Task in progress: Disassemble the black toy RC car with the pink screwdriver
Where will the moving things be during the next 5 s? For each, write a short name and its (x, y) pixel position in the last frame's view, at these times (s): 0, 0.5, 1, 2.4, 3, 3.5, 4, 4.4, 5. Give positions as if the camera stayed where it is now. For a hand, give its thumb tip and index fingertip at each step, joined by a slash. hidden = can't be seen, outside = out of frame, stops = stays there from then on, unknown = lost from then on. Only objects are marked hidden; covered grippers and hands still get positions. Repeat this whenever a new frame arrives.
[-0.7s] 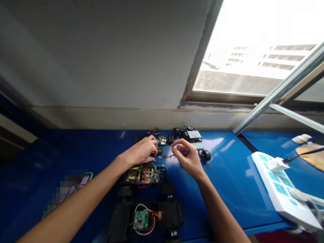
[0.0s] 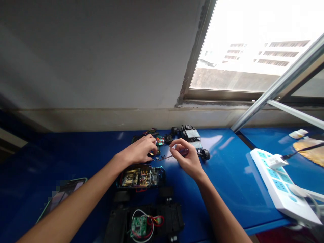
pink screwdriver: (178, 155) (177, 155) (178, 154) (179, 154) (179, 154) (179, 154) (179, 154) (178, 154) (171, 157)
left hand: (152, 160)/(155, 157) (154, 159)/(156, 160) (154, 158)/(157, 162) (155, 163)/(157, 164) (156, 164)/(158, 166) (151, 159)/(149, 163) (152, 159)/(151, 160) (153, 159)/(151, 160) (155, 181)/(157, 163)
right hand: (170, 149)/(170, 150) (171, 148)/(171, 150) (171, 148)/(171, 150) (171, 148)/(171, 150) (173, 148)/(172, 149) (171, 148)/(171, 149) (171, 148)/(171, 149) (170, 149)/(171, 148) (165, 153)/(169, 157)

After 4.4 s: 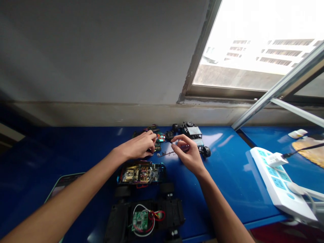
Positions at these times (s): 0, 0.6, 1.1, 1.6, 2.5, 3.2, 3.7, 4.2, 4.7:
pink screwdriver: (180, 151) (173, 154) (170, 160) (168, 161) (169, 163) (170, 164) (171, 164) stops
left hand: (153, 155)/(152, 156) (155, 177)/(157, 159) (152, 184)/(158, 167) (152, 183)/(157, 167) (152, 183)/(158, 168) (153, 186)/(159, 168) stops
right hand: (171, 146)/(172, 144) (166, 149)/(170, 153) (161, 159)/(166, 164) (160, 158)/(165, 163) (159, 162)/(159, 158) (164, 161)/(155, 152) (166, 162)/(157, 152) (166, 165)/(157, 154) (166, 159)/(158, 155)

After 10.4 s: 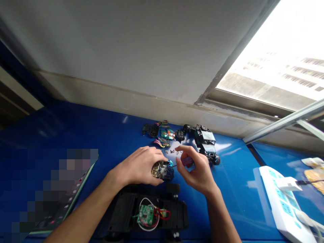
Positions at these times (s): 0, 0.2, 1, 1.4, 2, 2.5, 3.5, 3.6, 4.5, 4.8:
pink screwdriver: (185, 162) (183, 162) (193, 157) (194, 154) (196, 152) (197, 151) (195, 152) stops
left hand: (160, 181)/(168, 164) (160, 181)/(168, 164) (168, 173)/(170, 161) (166, 161)/(168, 160) (161, 148)/(161, 151) (160, 152)/(160, 153) (160, 150)/(159, 153) (159, 151)/(160, 152) (161, 151)/(163, 152) (161, 175)/(167, 159)
right hand: (178, 160)/(175, 152) (177, 161)/(173, 153) (187, 151)/(189, 145) (191, 148)/(194, 142) (192, 146)/(195, 140) (192, 145)/(195, 140) (191, 145)/(194, 140) (191, 145)/(194, 140) (191, 145)/(193, 140) (189, 146)/(191, 141)

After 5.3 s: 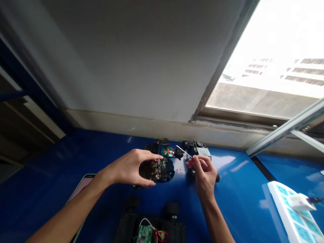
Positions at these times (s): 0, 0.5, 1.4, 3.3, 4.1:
pink screwdriver: (191, 157) (163, 142) hidden hidden hidden
toy car body shell with red roll cage: (153, 170) (144, 146) (129, 138) hidden hidden
left hand: (152, 184)/(164, 158) (136, 151)/(137, 137) (126, 150)/(129, 150) (145, 156)/(150, 153) (141, 155)/(145, 152)
right hand: (194, 158)/(195, 160) (158, 141)/(155, 142) (137, 139)/(139, 135) unknown

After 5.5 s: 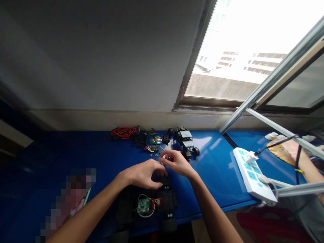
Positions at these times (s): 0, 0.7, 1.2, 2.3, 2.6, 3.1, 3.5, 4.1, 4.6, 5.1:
pink screwdriver: (168, 157) (166, 158) (169, 152) (172, 151) (173, 155) (172, 156) (173, 157) (165, 161) (162, 162) (162, 162)
black RC car chassis with wheels and green circuit board: (146, 205) (145, 201) (147, 182) (147, 180) (145, 180) stops
left hand: (161, 186)/(167, 181) (157, 182)/(168, 182) (157, 167)/(169, 167) (142, 187)/(154, 172) (146, 188)/(154, 168) (153, 187)/(158, 170) (153, 186)/(155, 170) stops
right hand: (160, 160)/(161, 161) (162, 158)/(162, 159) (166, 152)/(166, 154) (173, 153)/(169, 146) (172, 156)/(174, 150) (174, 157)/(178, 152) (170, 159)/(179, 148) (160, 162)/(166, 155) (161, 165)/(163, 156) (164, 164)/(162, 158)

